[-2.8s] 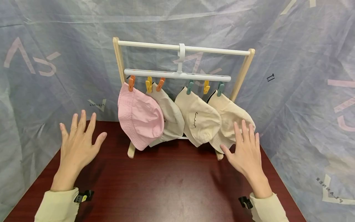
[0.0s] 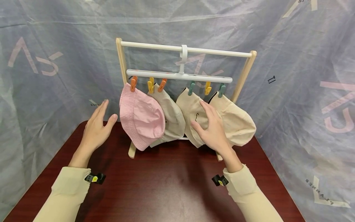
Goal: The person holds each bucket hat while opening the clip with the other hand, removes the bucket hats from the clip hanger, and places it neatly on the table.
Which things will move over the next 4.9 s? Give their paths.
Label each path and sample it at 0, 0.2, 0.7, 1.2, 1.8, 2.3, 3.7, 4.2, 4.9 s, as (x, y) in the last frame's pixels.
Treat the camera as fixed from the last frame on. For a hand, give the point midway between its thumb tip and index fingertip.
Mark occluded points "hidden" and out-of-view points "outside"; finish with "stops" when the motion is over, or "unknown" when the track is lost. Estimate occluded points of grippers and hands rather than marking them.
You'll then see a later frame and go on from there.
left hand: (112, 107) (113, 106) (116, 104) (117, 101) (119, 100) (120, 101) (121, 104) stops
right hand: (196, 111) (193, 109) (187, 106) (180, 104) (172, 101) (168, 100) (156, 98) (148, 96) (137, 91)

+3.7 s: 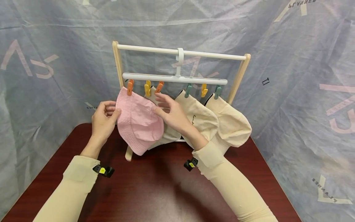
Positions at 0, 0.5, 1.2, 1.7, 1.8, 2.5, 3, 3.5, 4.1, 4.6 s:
right hand: (153, 100) (145, 98) (135, 93) (132, 89) (131, 88) (127, 84) stops

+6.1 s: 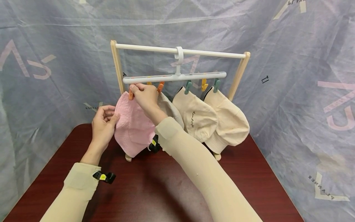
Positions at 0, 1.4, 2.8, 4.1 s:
left hand: (116, 111) (113, 116) (109, 117) (107, 116)

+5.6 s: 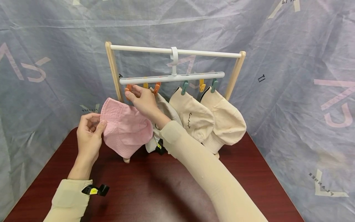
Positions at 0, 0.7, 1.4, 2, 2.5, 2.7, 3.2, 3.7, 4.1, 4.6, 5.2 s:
left hand: (103, 118) (102, 117) (101, 116) (99, 116) (99, 118) (98, 119) (97, 121) (98, 122) (96, 122) stops
right hand: (128, 87) (133, 96) (155, 106) (161, 118) (160, 129) (159, 132) (153, 137) (151, 141) (150, 143) (150, 144) (152, 141)

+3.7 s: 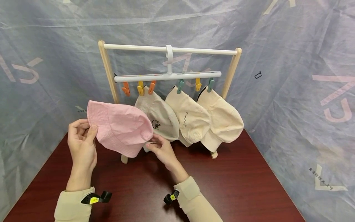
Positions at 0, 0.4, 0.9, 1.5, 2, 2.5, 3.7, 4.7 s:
pink bucket hat: (120, 128) (120, 128) (119, 128) (119, 129) (118, 132) (114, 136) (98, 152) (92, 164)
left hand: (92, 122) (91, 122) (90, 122) (89, 123) (87, 127) (83, 133) (64, 151) (60, 169)
right hand: (147, 140) (146, 142) (146, 144) (149, 140) (148, 141) (144, 142) (127, 149) (118, 156)

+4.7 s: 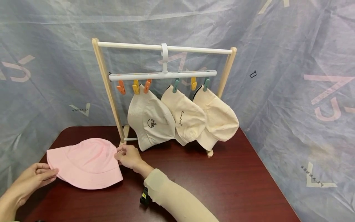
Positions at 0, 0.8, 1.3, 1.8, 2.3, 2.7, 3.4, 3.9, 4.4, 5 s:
pink bucket hat: (87, 163) (81, 171) (79, 173) (77, 174) (73, 174) stops
left hand: (54, 169) (47, 175) (44, 182) (41, 185) (40, 173) (55, 155) (80, 134) (102, 120) (120, 111) (130, 103)
right hand: (114, 155) (109, 158) (107, 158) (105, 159) (113, 150) (123, 137) (140, 117) (154, 102) (157, 94) (158, 91)

